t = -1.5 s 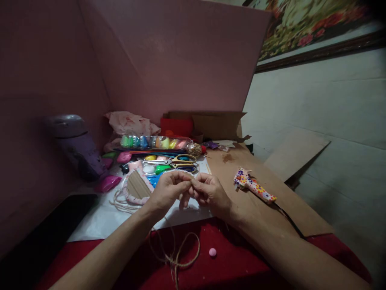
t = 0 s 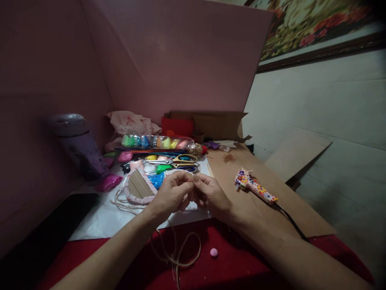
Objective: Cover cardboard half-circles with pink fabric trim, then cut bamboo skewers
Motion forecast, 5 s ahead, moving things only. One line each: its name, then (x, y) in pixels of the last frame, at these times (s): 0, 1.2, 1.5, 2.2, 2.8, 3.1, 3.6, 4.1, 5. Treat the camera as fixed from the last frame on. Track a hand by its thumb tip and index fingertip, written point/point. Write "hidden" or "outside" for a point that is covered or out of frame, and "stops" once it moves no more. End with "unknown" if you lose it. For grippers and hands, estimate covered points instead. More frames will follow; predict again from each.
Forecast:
left hand: (199, 182)/(194, 187) (224, 247)/(229, 251) (191, 184)/(194, 184) (196, 176)/(195, 176) (193, 177)/(193, 178) (192, 180)/(196, 179) (195, 187)/(193, 190) (179, 172)/(181, 176) (191, 180)/(193, 185)
right hand: (193, 175)/(193, 187) (204, 168)/(202, 173) (202, 167)/(204, 180) (197, 174)/(200, 181) (195, 177)/(198, 184) (196, 180)/(198, 186) (197, 183)/(205, 194) (198, 180)/(205, 196) (199, 169)/(197, 177)

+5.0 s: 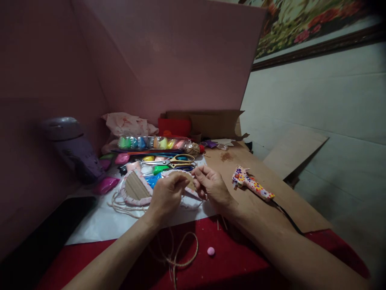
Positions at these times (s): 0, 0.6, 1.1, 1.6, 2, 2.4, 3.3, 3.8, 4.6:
left hand: (187, 180)/(190, 185) (188, 179)/(191, 178) (187, 182)/(195, 178) (187, 180)/(194, 177) (191, 185)/(199, 182) (191, 186)/(198, 183) (192, 189)/(199, 187) (191, 188)/(199, 185) (188, 180)/(190, 175)
right hand: (195, 169)/(193, 176) (190, 173)/(194, 180) (191, 174)/(194, 180) (195, 170)/(195, 175) (196, 170)/(196, 175) (200, 168)/(199, 172) (200, 166)/(201, 170) stops

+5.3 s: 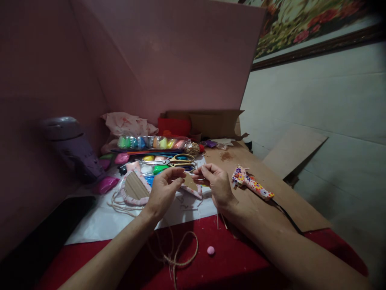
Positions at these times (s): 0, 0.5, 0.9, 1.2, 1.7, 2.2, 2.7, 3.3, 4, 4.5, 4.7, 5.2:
left hand: (187, 178)/(186, 171) (195, 186)/(194, 190) (218, 259)/(218, 253) (215, 242)/(215, 243) (185, 176)/(189, 179) (186, 174)/(186, 181) (186, 172)/(183, 189) (187, 174)/(183, 183) (185, 173)/(182, 186) (181, 168)/(177, 187) stops
right hand: (200, 166)/(199, 170) (203, 164)/(201, 169) (203, 163)/(201, 170) (202, 164)/(200, 170) (200, 167)/(201, 163) (205, 176)/(202, 164) (203, 175)/(202, 164) (200, 166)/(200, 165) (205, 178)/(200, 166) (202, 175)/(198, 171) stops

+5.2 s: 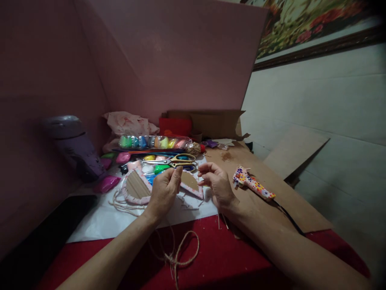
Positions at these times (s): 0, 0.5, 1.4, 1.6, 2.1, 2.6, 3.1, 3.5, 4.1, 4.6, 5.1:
ribbed cardboard half-circle with pink trim: (138, 185) (138, 185) (138, 185) (138, 185) (138, 185) (138, 185) (138, 185) (138, 185) (140, 194) (156, 169) (169, 177)
left hand: (182, 167)/(179, 187) (181, 167)/(181, 185) (178, 164)/(180, 183) (182, 166)/(185, 183) (195, 177)/(188, 187) (188, 171)/(186, 197) (170, 161)/(176, 178) (151, 159)/(154, 159) (141, 170)/(139, 164) (154, 158)/(156, 161) (165, 168)/(162, 173)
right hand: (203, 175)/(200, 169) (204, 176)/(201, 169) (201, 175)/(199, 170) (194, 176)/(193, 172) (190, 183)/(187, 181) (184, 185)/(183, 181) outside (172, 214)/(177, 222) (150, 196)/(154, 187) (162, 177)/(166, 178) (176, 165)/(177, 173)

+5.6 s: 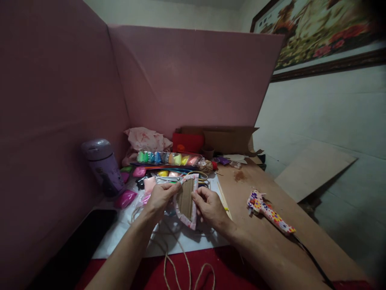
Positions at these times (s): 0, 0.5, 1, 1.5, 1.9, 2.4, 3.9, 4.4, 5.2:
ribbed cardboard half-circle with pink trim: (186, 201) (187, 195) (192, 195) (202, 183) (202, 184) (203, 184) (196, 189) (192, 186) (219, 168)
left hand: (182, 184)/(182, 193) (179, 178)/(183, 191) (185, 183)/(185, 191) (191, 188)/(196, 187) (193, 191)/(194, 190) (193, 190)/(192, 191) (194, 190)/(195, 190) (183, 181)/(183, 179) (190, 200)/(196, 195)
right hand: (191, 192)/(195, 200) (193, 189)/(196, 197) (195, 187)/(198, 195) (208, 179)/(206, 186) (207, 180)/(206, 187) (206, 182)/(206, 188) (203, 184)/(202, 193) (207, 178)/(209, 180) (233, 167)/(234, 166)

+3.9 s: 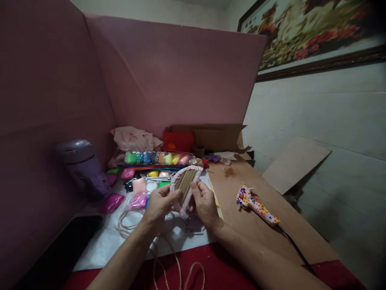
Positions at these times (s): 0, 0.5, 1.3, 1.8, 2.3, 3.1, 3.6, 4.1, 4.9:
ribbed cardboard half-circle with pink trim: (185, 188) (180, 185) (208, 166) (185, 189) (183, 175) (159, 180) stops
smooth cardboard half-circle with pink trim: hidden (192, 202) (192, 203) (183, 176) (185, 166) (162, 172) stops
blue clay packet: hidden hidden (151, 204) (151, 204) (151, 204) hidden hidden (166, 190) (126, 176)
left hand: (183, 190)/(184, 190) (171, 181)/(173, 178) (180, 200)/(186, 195) (165, 185)/(172, 179) (145, 183)/(138, 170) (166, 195)/(168, 191) (155, 188)/(156, 190) (174, 190)/(173, 181) (139, 183)/(138, 173)
right hand: (192, 183)/(192, 192) (196, 177)/(199, 179) (221, 165)/(223, 164) (198, 179)/(200, 180) (197, 171)/(201, 170) (176, 194)/(176, 196) (176, 203)/(173, 204) (179, 188)/(176, 190) (193, 192)/(193, 197)

